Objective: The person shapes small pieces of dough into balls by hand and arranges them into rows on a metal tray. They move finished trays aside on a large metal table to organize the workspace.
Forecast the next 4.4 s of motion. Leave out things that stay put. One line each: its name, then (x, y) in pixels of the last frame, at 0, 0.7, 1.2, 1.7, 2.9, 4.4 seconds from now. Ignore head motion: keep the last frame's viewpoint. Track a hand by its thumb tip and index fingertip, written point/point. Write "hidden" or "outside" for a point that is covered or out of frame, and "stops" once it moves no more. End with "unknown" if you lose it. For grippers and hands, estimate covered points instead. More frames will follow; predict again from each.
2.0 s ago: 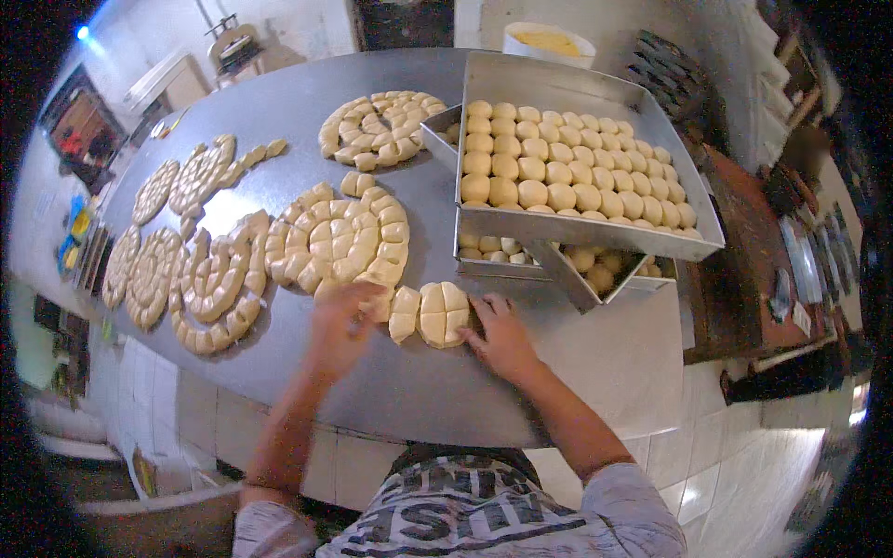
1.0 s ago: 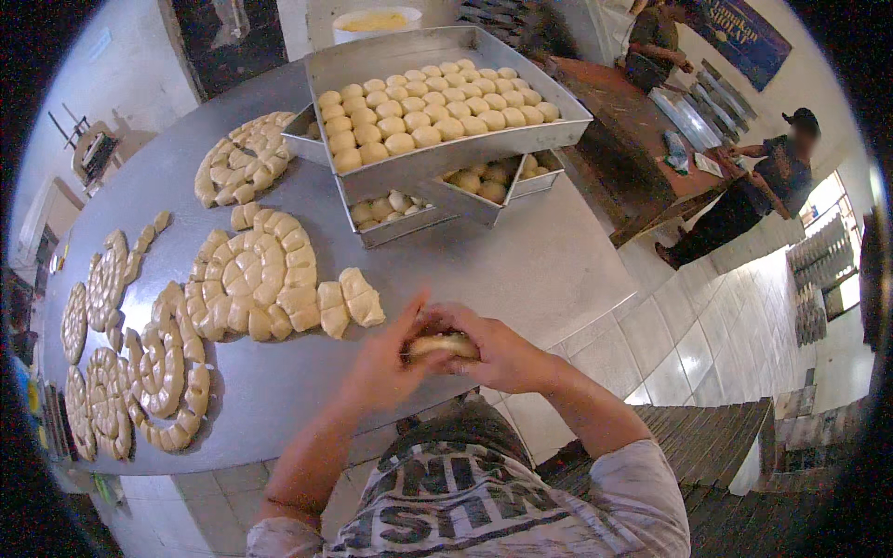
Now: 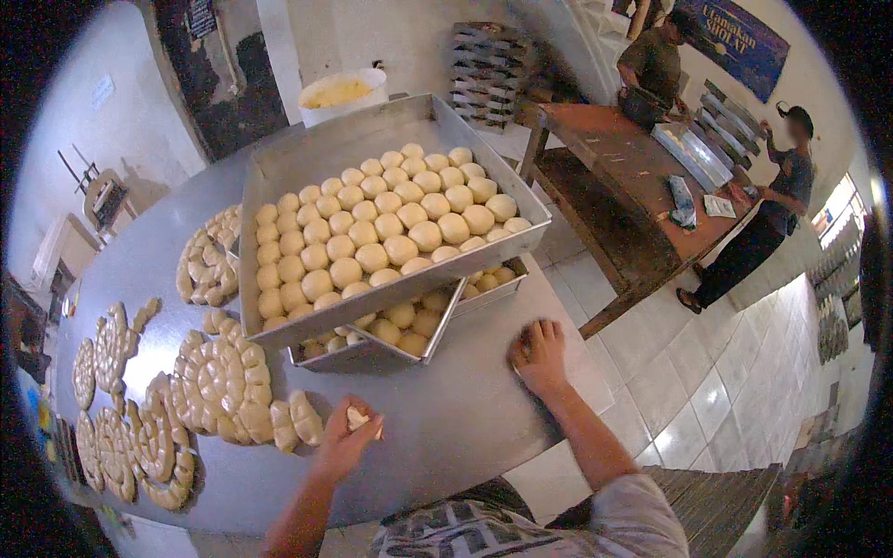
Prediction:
small dough piece: hidden (539, 246) (426, 155) stops
small dough piece: (359, 418) (307, 455) (334, 447) (444, 414) (513, 380) hidden
small dough piece: hidden hidden (302, 432) (302, 432) (292, 330) (248, 459)
left hand: (383, 419)/(371, 422) (334, 446)/(317, 446) (329, 455)/(337, 441) (311, 454)/(295, 433) (324, 340)/(302, 321) (245, 462)/(239, 441)
right hand: (506, 358)/(518, 343) (548, 241)/(537, 211) (382, 266)/(369, 238) (440, 396)/(445, 369) (509, 382)/(507, 363) (447, 136)/(445, 133)

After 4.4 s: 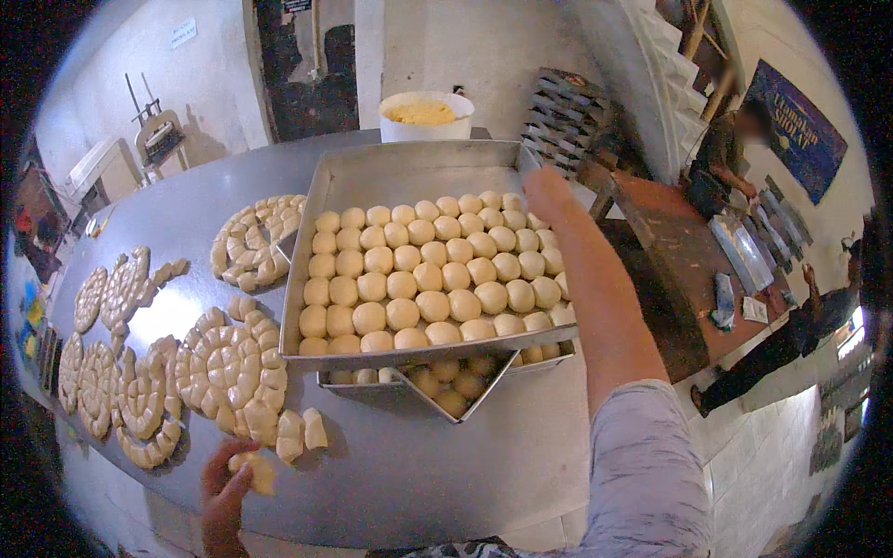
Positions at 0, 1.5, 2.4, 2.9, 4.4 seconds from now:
small dough piece: (255, 472) (437, 481) (435, 232) (438, 70) (331, 206)
small dough piece: (290, 435) (290, 429) (271, 470) (252, 480) (458, 496)
left hand: (249, 470)/(246, 445) (294, 448)/(277, 418) (276, 483)/(260, 461) (249, 485)/(240, 477) (261, 488)/(244, 468)
right hand: (531, 192)/(529, 188) (420, 493)/(430, 474) (456, 468)/(466, 450) (440, 60)/(440, 64) (448, 496)/(466, 479)

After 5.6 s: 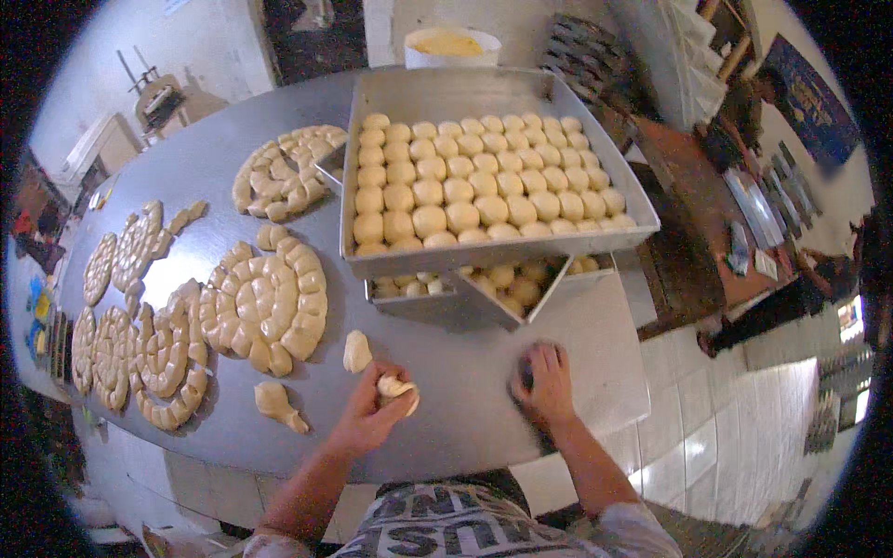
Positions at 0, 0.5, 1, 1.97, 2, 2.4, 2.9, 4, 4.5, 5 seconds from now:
small dough piece: hidden (533, 6) (404, 118) stops
small dough piece: (398, 392) (330, 418) (404, 405) (538, 367) (548, 351) (561, 229) (547, 15) (423, 116) stops
small dough piece: (357, 352) (357, 352) (357, 352) (300, 411) (315, 403) (381, 365) (355, 405) (550, 383) (566, 261) (560, 66)
small dough piece: (274, 400) (274, 400) (274, 400) (274, 400) (274, 400) (274, 400) (274, 400) (286, 417) (345, 403) (214, 455)
left hand: (405, 391)/(396, 382) (340, 415)/(323, 405) (409, 415)/(413, 393) (334, 406)/(326, 399) (338, 405)/(331, 395) (376, 357)/(373, 348) (360, 401)/(347, 400) (283, 414)/(278, 394) (347, 410)/(337, 387) (228, 442)/(212, 435)
right hand: (526, 370)/(532, 354) outside (397, 381)/(371, 356) (516, 360)/(531, 347) (531, 348)/(546, 335) (529, 371)/(533, 354) (550, 13)/(556, 12) (533, 388)/(549, 366) (534, 350)/(538, 331) (580, 54)/(574, 42)

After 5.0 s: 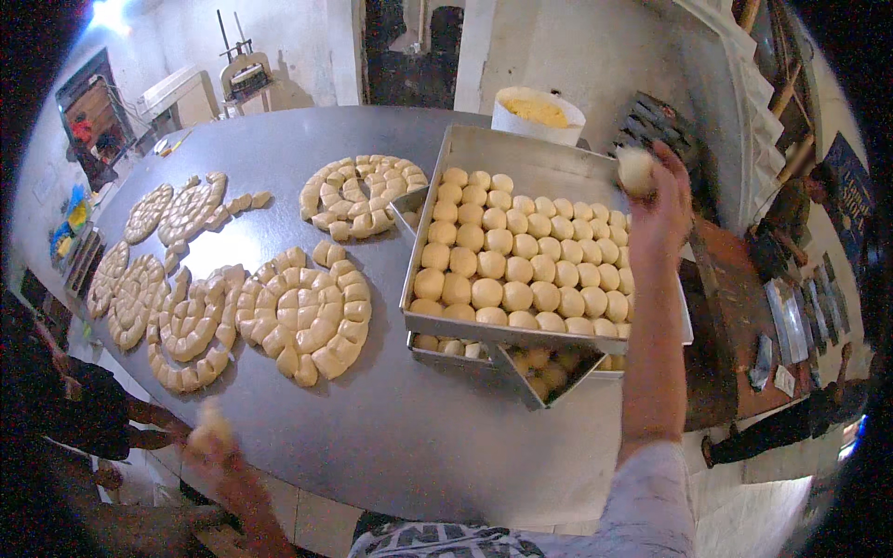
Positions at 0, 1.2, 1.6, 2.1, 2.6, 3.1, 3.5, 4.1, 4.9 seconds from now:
small dough piece: (636, 172) (520, 187) stops
small dough piece: (211, 432) hidden hidden (634, 404) (541, 191) stops
small dough piece: hidden (326, 403) (368, 401) (329, 408) (348, 418) (517, 480) (571, 441) (579, 429) (577, 179)
left hand: (231, 428)/(215, 415) (348, 411)/(340, 403) (372, 409)/(365, 394) (349, 411)/(335, 411) (357, 429)/(351, 413) (283, 388)/(283, 376) (293, 345)/(293, 315) (283, 391)/(268, 371) (409, 439)/(403, 414)
right hand: (658, 166)/(654, 150) (516, 426)/(539, 414) (555, 417)/(570, 407) (642, 414)/(637, 391) (553, 154)/(548, 143) (510, 478)/(517, 453) (553, 436)/(573, 430) (574, 416)/(585, 400) (592, 183)/(590, 170)

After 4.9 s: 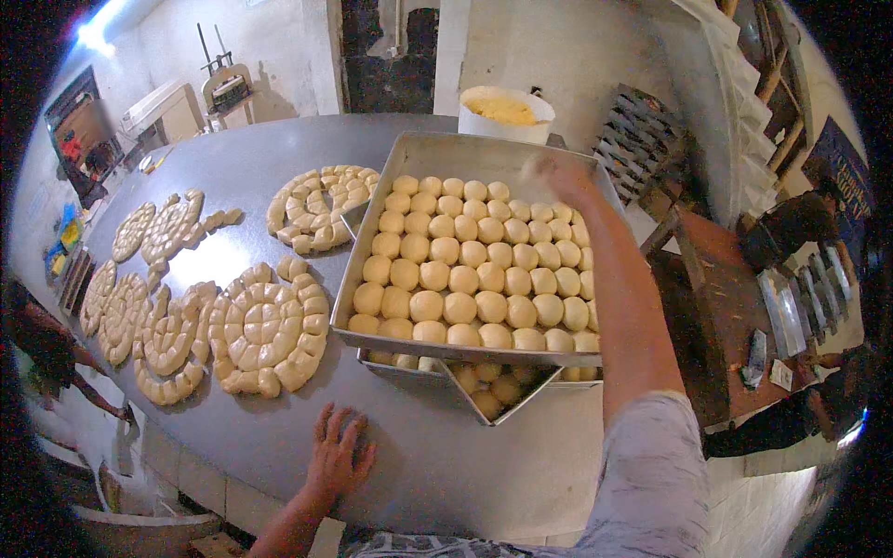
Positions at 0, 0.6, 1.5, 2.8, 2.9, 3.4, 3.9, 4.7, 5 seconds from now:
small dough piece: (534, 176) hidden hidden (515, 191) stops
small dough piece: (232, 216) (232, 216) (231, 216) (458, 451) (484, 468) (511, 473) (540, 477) (536, 194) (536, 194)
small dough piece: (165, 249) (165, 249) hidden (274, 452) (254, 452) (217, 441) (256, 404) (352, 438) (448, 496)
small dough piece: (175, 239) (175, 239) hidden (301, 441) stops
small dough piece: (184, 233) (184, 233) hidden (327, 437) stops
left hand: (370, 449)/(362, 425) (355, 445)/(346, 422) (238, 227)/(235, 202) (290, 458)/(286, 429) (266, 459)/(264, 440) (241, 438)/(224, 436) (265, 412)/(264, 392) (341, 445)/(340, 433) (297, 437)/(292, 405)
right hand: (546, 180)/(544, 165) (383, 293)/(376, 251) (329, 454)/(337, 422) (428, 483)/(436, 467) (468, 470)/(482, 459) (483, 425)/(494, 416) (534, 483)/(542, 468) (406, 375)/(387, 335) (450, 501)/(446, 476)

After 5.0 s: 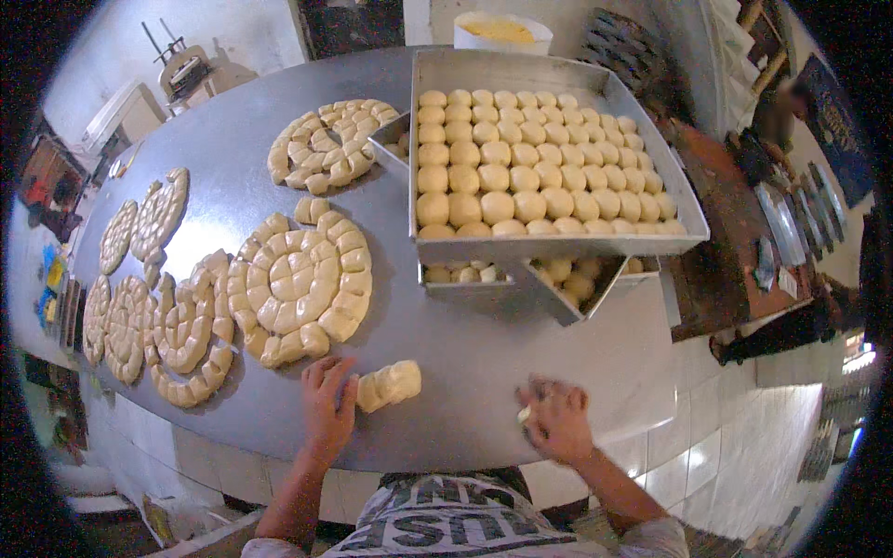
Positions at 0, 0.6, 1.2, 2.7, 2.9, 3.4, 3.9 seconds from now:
small dough piece: (526, 416) hidden hidden (584, 103) stops
small dough piece: (370, 392) (288, 385) (360, 363) hidden (534, 382) (594, 351) (661, 309)
small dough piece: (400, 381) (355, 382) (402, 372) (284, 403) (266, 412) (371, 396) (434, 370)
left hand: (361, 391)/(350, 355) (282, 388)/(288, 372) (366, 370)/(366, 348) (283, 410)/(276, 398) (268, 411)/(261, 398) (355, 397)/(350, 382) (414, 386)/(412, 367)
right hand: (532, 419)/(525, 393) (515, 358)/(528, 350) (558, 371)/(567, 355) (461, 385)/(476, 362) (528, 371)/(539, 361) (531, 361)/(542, 352) (679, 316)/(673, 286)

